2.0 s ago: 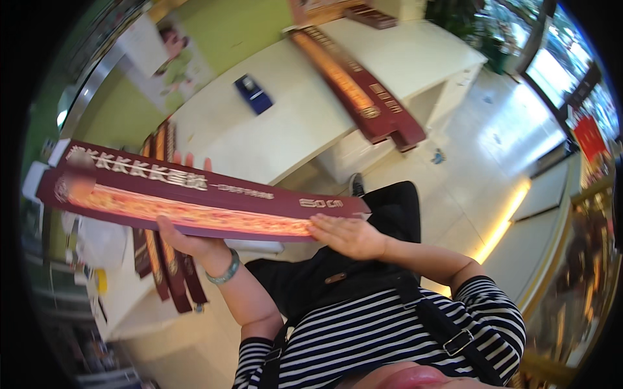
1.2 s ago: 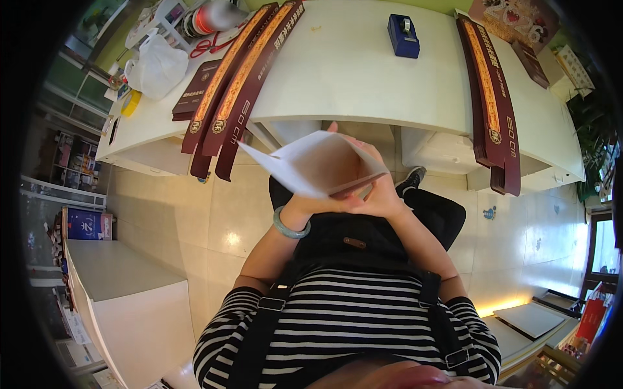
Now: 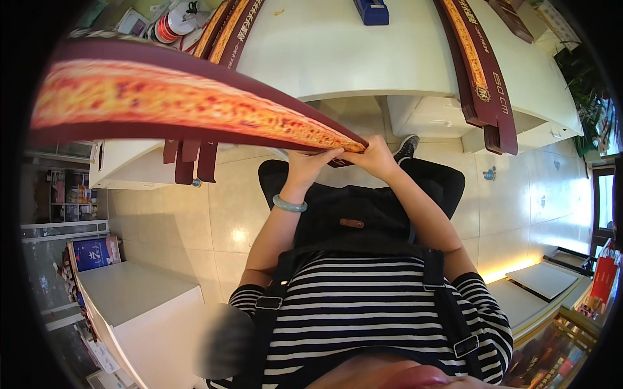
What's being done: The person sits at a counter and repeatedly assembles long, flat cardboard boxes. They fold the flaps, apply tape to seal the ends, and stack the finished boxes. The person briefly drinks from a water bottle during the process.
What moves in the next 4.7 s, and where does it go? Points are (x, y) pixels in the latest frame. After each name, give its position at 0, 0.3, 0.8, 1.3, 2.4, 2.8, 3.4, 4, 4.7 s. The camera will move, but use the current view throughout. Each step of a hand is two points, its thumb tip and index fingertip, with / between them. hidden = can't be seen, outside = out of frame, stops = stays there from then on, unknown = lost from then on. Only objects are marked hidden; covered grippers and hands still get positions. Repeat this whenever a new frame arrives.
long maroon cardboard box: (209, 105) (282, 128) (322, 112) (371, 146) (359, 130) (330, 115) (308, 133) (315, 117) (379, 117)
piece of clear tape: hidden hidden hidden hidden hidden hidden hidden (370, 30) (392, 126)
left hand: (335, 147)/(325, 128) (259, 114)/(241, 89) (366, 167)/(310, 105) (378, 192)/(363, 147) (367, 166)/(319, 90) (346, 142)/(325, 102) (321, 164)/(297, 129) (330, 140)/(308, 110) (382, 144)/(376, 113)
right hand: (339, 156)/(343, 144) (363, 173)/(369, 162) (340, 177)/(362, 124) (366, 194)/(380, 140) (371, 158)/(354, 131) (355, 130)/(333, 97) outside/(380, 3) (372, 31)/(370, 35) (389, 125)/(383, 138)

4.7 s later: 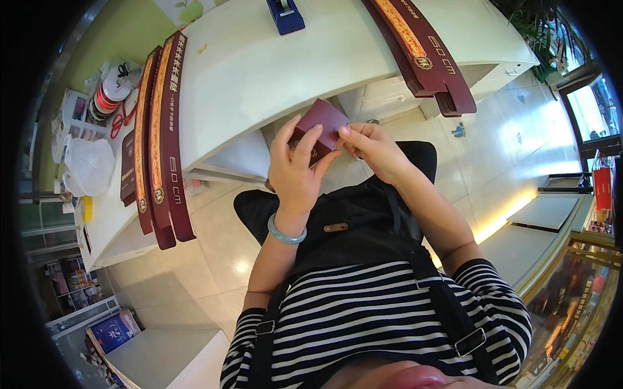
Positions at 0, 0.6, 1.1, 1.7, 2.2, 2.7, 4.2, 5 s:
long maroon cardboard box: (319, 131) (355, 120) (190, 89) (173, 128) stops
long maroon cardboard box: (414, 37) (414, 37) (398, 18) (267, 45) (214, 151) (254, 182) (280, 146) (330, 160)
left hand: (336, 150)/(318, 124) (363, 185)/(315, 112) (203, 107)/(171, 88) (305, 84)/(319, 55) (298, 207)/(244, 120) (287, 212)/(243, 164) (285, 169)/(230, 133) (344, 189)/(309, 152)
right hand: (336, 131)/(335, 145) (339, 162)/(334, 105) (386, 51)/(416, 34) (369, 142)/(352, 108) (301, 196)/(285, 120) (296, 215)/(269, 154) (297, 177)/(290, 142) (335, 194)/(344, 156)

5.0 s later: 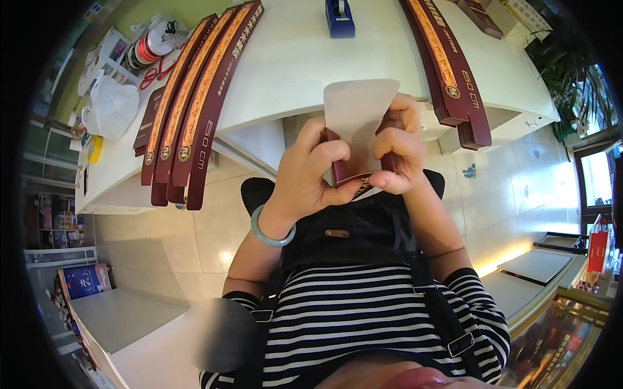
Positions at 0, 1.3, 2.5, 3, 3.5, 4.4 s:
long maroon cardboard box: (358, 151) (304, 148) (325, 119) (346, 131) (334, 139) (232, 80)
piece of clear tape: hidden hidden (338, 110) (361, 132) (352, 143) hidden
left hand: (362, 183)/(340, 140) (308, 166)/(279, 135) (338, 138)/(318, 110) (362, 156)/(350, 125) (362, 185)/(334, 132) (108, 165)/(99, 167)
right hand: (357, 180)/(371, 150) (352, 13)/(365, 18) (351, 114)/(344, 128) (363, 131)/(362, 151) (334, 170)/(346, 141) (267, 40)/(288, 33)

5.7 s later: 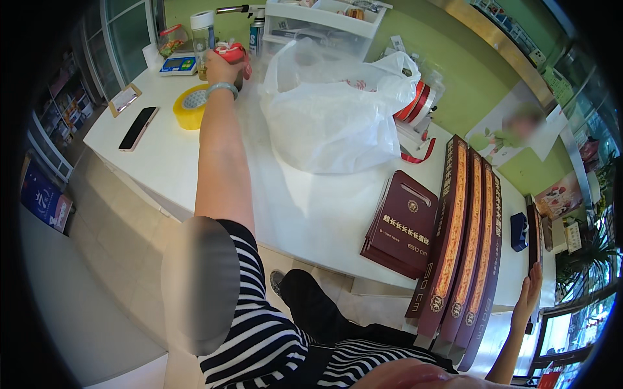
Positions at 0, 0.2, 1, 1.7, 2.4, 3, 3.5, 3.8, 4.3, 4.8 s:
water bottle with red lid: (232, 58) (228, 51) outside outside outside outside hidden hidden outside (257, 195)
left hand: (245, 64)/(214, 52) (246, 52)/(207, 36) outside/(491, 368) outside/(511, 388) outside/(511, 385) outside/(513, 385) outside/(516, 384) outside/(517, 383) outside/(503, 374) (283, 203)/(232, 171)
right hand: (527, 278)/(538, 262) (524, 277)/(535, 260) (504, 254)/(506, 244) (500, 253)/(499, 245) unknown

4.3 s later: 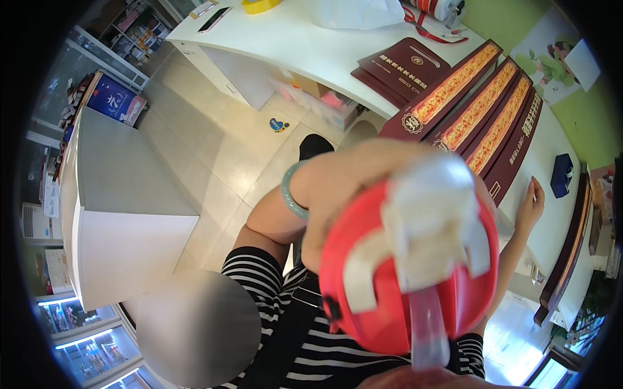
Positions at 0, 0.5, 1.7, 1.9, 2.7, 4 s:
long maroon cardboard box: (574, 243) (574, 243) (574, 243) (574, 243) (569, 256) (513, 284)
water bottle with red lid: (409, 263) (286, 33) (347, 41) stops
left hand: (335, 277)/(458, 189) (295, 34)/(265, 17) (434, 235)/(478, 184) (443, 199)/(474, 148) (526, 308)/(555, 285) (499, 326)/(538, 262)
right hand: (531, 184)/(532, 178) (525, 182)/(528, 177) (511, 264)/(528, 245) (555, 280)/(570, 273) (548, 267)/(568, 260) (476, 303)/(525, 266)

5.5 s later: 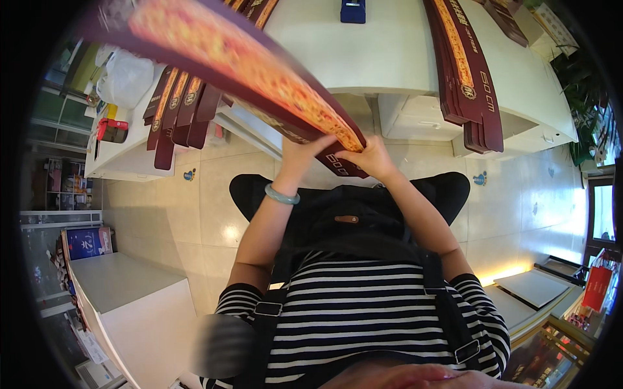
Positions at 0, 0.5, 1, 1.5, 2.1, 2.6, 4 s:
long maroon cardboard box: (258, 78) (331, 122) (357, 135) (353, 133) (343, 131) (322, 127) (338, 133)
left hand: (331, 137)/(320, 117) (332, 129)/(297, 89) (370, 186)/(331, 113) (376, 172)/(336, 107) (364, 163)/(321, 95) (347, 157)/(302, 92) (365, 160)/(327, 93)
right hand: (337, 155)/(340, 143) (336, 154)/(344, 122) (367, 198)/(385, 109) (358, 179)/(377, 127) (348, 148)/(335, 122) (332, 135)/(313, 111) (341, 142)/(319, 116)

